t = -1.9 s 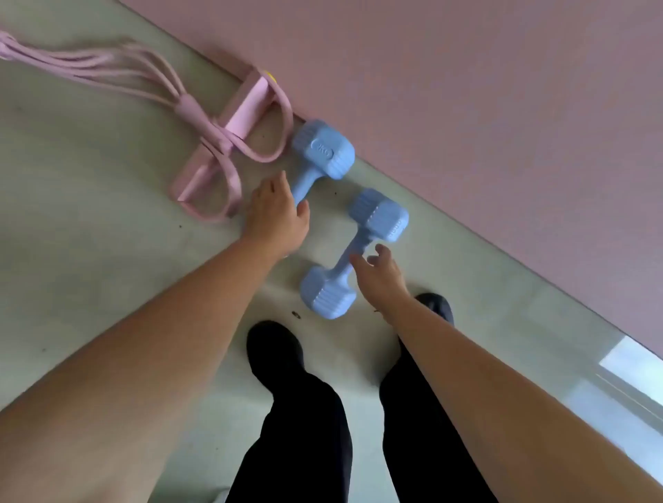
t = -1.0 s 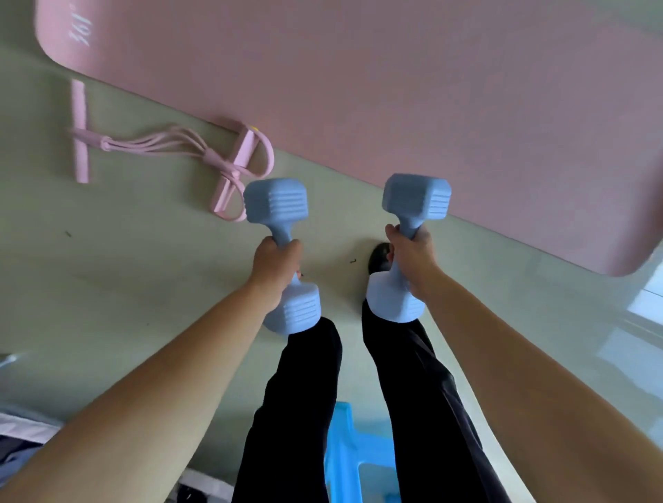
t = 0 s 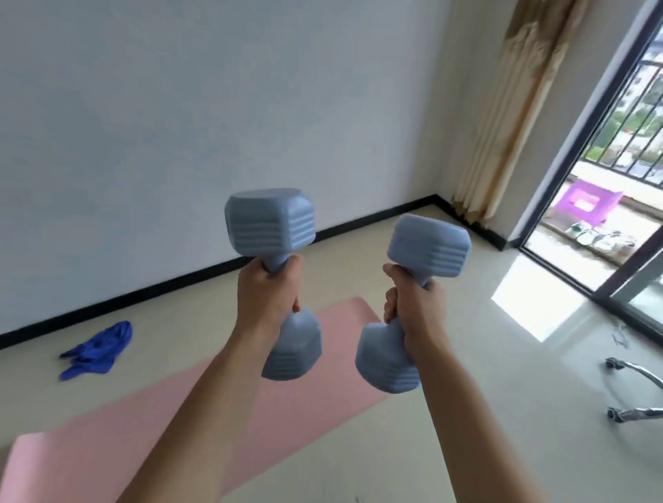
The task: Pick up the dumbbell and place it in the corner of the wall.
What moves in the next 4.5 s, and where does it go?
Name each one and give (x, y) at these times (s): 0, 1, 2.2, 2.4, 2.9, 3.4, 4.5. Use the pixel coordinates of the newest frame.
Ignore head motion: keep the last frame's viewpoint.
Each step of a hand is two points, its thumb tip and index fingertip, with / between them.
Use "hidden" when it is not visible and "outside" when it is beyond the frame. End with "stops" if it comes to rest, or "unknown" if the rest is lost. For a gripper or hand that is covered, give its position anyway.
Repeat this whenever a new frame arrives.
light blue dumbbell: (279, 285) (500, 136) (427, 116) (423, 125) (423, 179) (414, 217) (408, 211)
light blue dumbbell: (411, 304) (575, 133) (456, 106) (451, 115) (445, 173) (434, 213) (418, 204)
left hand: (299, 267)/(292, 286) (507, 128)/(507, 132) (428, 114)/(427, 115) (425, 124)/(425, 124) (424, 179)/(424, 180) (415, 218)/(414, 217) (405, 213)/(404, 213)
right hand: (386, 269)/(395, 292) (550, 134)/(559, 136) (447, 113)/(450, 113) (443, 121)/(445, 121) (438, 176)/(439, 176) (431, 215)/(431, 215) (418, 208)/(417, 207)

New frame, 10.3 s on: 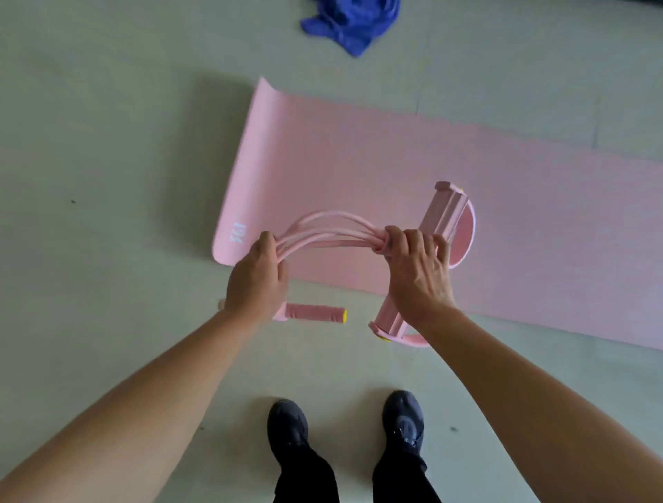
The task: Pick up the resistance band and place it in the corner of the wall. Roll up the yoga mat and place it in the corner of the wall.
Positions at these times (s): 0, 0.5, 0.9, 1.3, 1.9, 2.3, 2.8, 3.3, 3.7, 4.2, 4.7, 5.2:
pink pedal resistance band: (337, 234) hidden hidden hidden hidden hidden hidden outside outside outside outside outside

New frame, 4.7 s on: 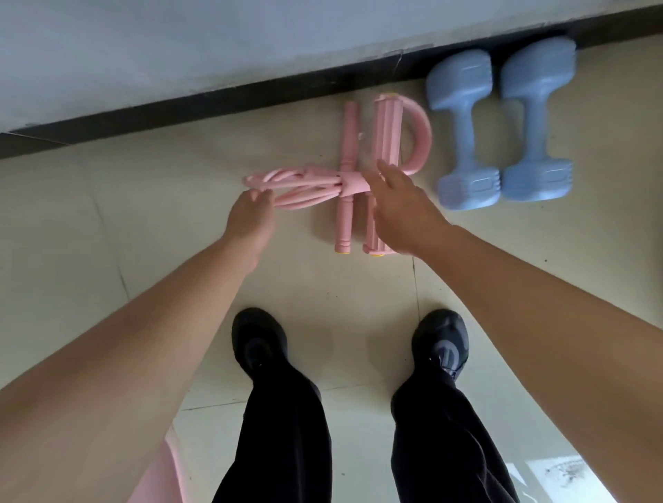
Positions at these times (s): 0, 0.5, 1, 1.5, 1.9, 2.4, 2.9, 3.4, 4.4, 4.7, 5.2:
pink pedal resistance band: (347, 185) (359, 176) stops

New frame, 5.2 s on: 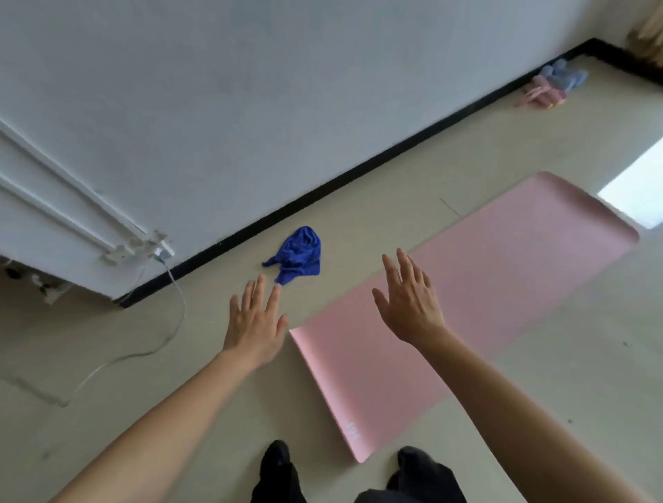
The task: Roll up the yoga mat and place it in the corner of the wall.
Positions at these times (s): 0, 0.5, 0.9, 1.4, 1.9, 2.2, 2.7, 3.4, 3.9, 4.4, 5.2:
pink yoga mat: (466, 296) (466, 296) (387, 353) (393, 358) (389, 363) (388, 362) (387, 366) (385, 364) (384, 370) (385, 365) (386, 362)
left hand: (284, 313)/(273, 282) (300, 364)/(304, 348) (313, 392)/(327, 371) (341, 377)/(356, 362) (346, 381)/(364, 367) (354, 379)/(378, 365) (359, 371)/(365, 366) (355, 378)/(379, 362) (359, 387)/(374, 376) (368, 378)/(385, 360) (363, 371)/(379, 357)
right hand: (376, 290)/(389, 255) (335, 391)/(348, 371) (325, 419)/(333, 399) (357, 395)/(372, 384) (365, 405)/(376, 389) (376, 398)/(396, 391) (377, 408)/(388, 389) (381, 390)/(398, 385) (384, 403)/(400, 400) (371, 392)/(398, 388) (385, 399)/(409, 383)

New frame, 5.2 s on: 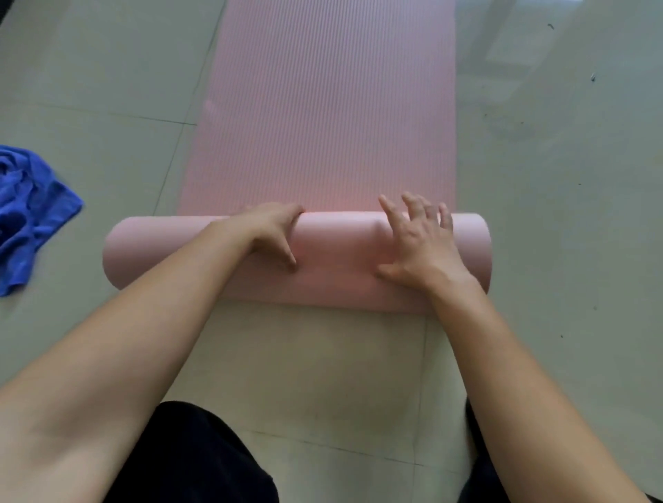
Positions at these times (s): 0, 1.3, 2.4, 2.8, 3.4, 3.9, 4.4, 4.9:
pink yoga mat: (316, 207) (323, 169) (364, 181) (369, 206) (374, 190) (390, 217) (393, 182) (391, 191)
left hand: (294, 266)/(299, 218) (313, 258)/(295, 181) (326, 258)/(334, 193) (318, 249)/(330, 215) (346, 211)/(317, 192) (361, 277)/(356, 207) (391, 228)/(375, 173) (350, 236)/(375, 186)
right hand: (376, 266)/(386, 195) (401, 255)/(379, 191) (424, 272)/(432, 197) (423, 260)/(425, 193) (391, 281)/(418, 189) (425, 275)/(423, 218) (437, 212)/(464, 174) (428, 262)/(461, 171)

